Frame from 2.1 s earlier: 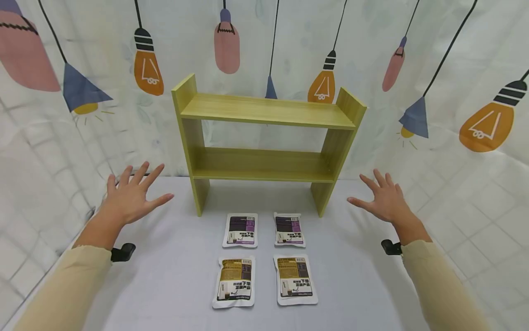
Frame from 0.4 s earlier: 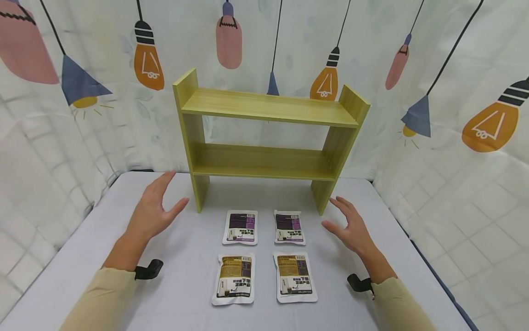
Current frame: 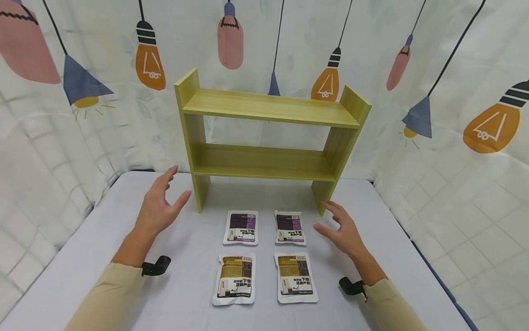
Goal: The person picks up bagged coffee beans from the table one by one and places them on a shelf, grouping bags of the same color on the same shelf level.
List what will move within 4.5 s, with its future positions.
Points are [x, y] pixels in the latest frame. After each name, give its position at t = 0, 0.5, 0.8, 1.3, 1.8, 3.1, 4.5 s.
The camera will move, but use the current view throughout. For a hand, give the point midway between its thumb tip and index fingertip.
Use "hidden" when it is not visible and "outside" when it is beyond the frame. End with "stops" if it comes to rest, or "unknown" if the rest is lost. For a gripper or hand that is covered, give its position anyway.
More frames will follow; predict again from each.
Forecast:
left hand: [173, 179] [174, 171] [176, 163] [181, 151] [182, 145] stops
right hand: [311, 215] [302, 215] [298, 215] [292, 216] [287, 215] [280, 227] [280, 225]

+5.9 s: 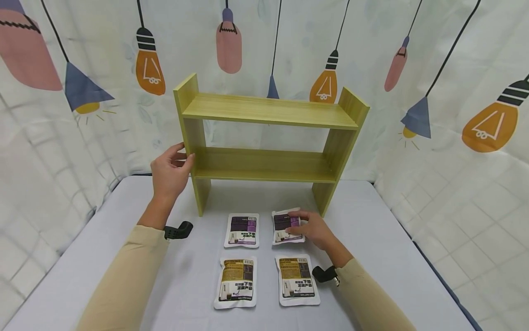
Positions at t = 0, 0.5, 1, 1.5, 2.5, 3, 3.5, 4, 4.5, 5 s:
purple and white coffee bag: [288, 226] [288, 225] [290, 223] [291, 222] [295, 220] [297, 217] [299, 216] [300, 213] [302, 209] [303, 203]
right hand: [279, 226] [280, 224] [282, 221] [283, 220] [287, 217] [290, 215] [292, 212] [293, 210] [296, 205] [297, 199]

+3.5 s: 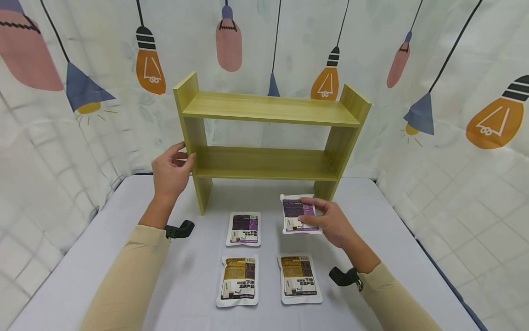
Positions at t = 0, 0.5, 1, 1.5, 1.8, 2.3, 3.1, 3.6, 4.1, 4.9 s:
purple and white coffee bag: [300, 214] [301, 212] [304, 207] [304, 202] [305, 199] [305, 194] [306, 184] [307, 177] [308, 170] [312, 157]
right hand: [293, 211] [294, 208] [297, 204] [298, 198] [298, 195] [299, 190] [299, 181] [300, 173] [301, 166] [306, 152]

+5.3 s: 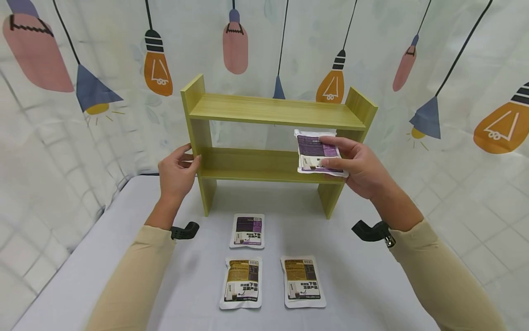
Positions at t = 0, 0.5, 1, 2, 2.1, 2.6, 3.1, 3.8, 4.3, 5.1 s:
purple and white coffee bag: [320, 152] [323, 145] [323, 137] [324, 128] [324, 129] [324, 129] [321, 124] [319, 119] [316, 116] [314, 112]
right hand: [314, 147] [317, 139] [319, 131] [318, 124] [319, 125] [318, 129] [318, 124] [316, 119] [314, 119] [313, 116]

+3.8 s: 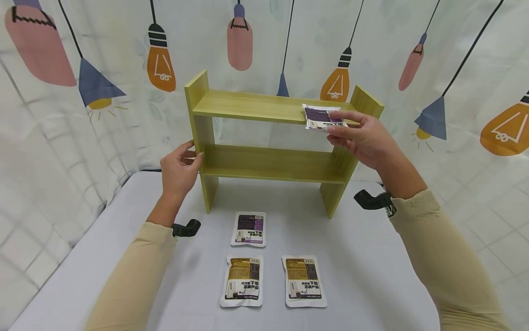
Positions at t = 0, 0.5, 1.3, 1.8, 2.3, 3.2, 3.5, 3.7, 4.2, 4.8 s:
purple and white coffee bag: [325, 118] [322, 114] [320, 110] stops
right hand: [322, 118] [320, 117] [318, 114] [318, 113] [317, 112] [318, 110] [320, 113] [320, 118] [315, 138] [299, 166]

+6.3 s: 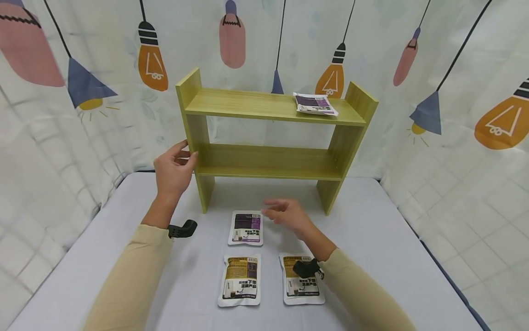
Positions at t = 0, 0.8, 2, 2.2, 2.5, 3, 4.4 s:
right hand: [254, 209] [248, 218] [239, 225] stops

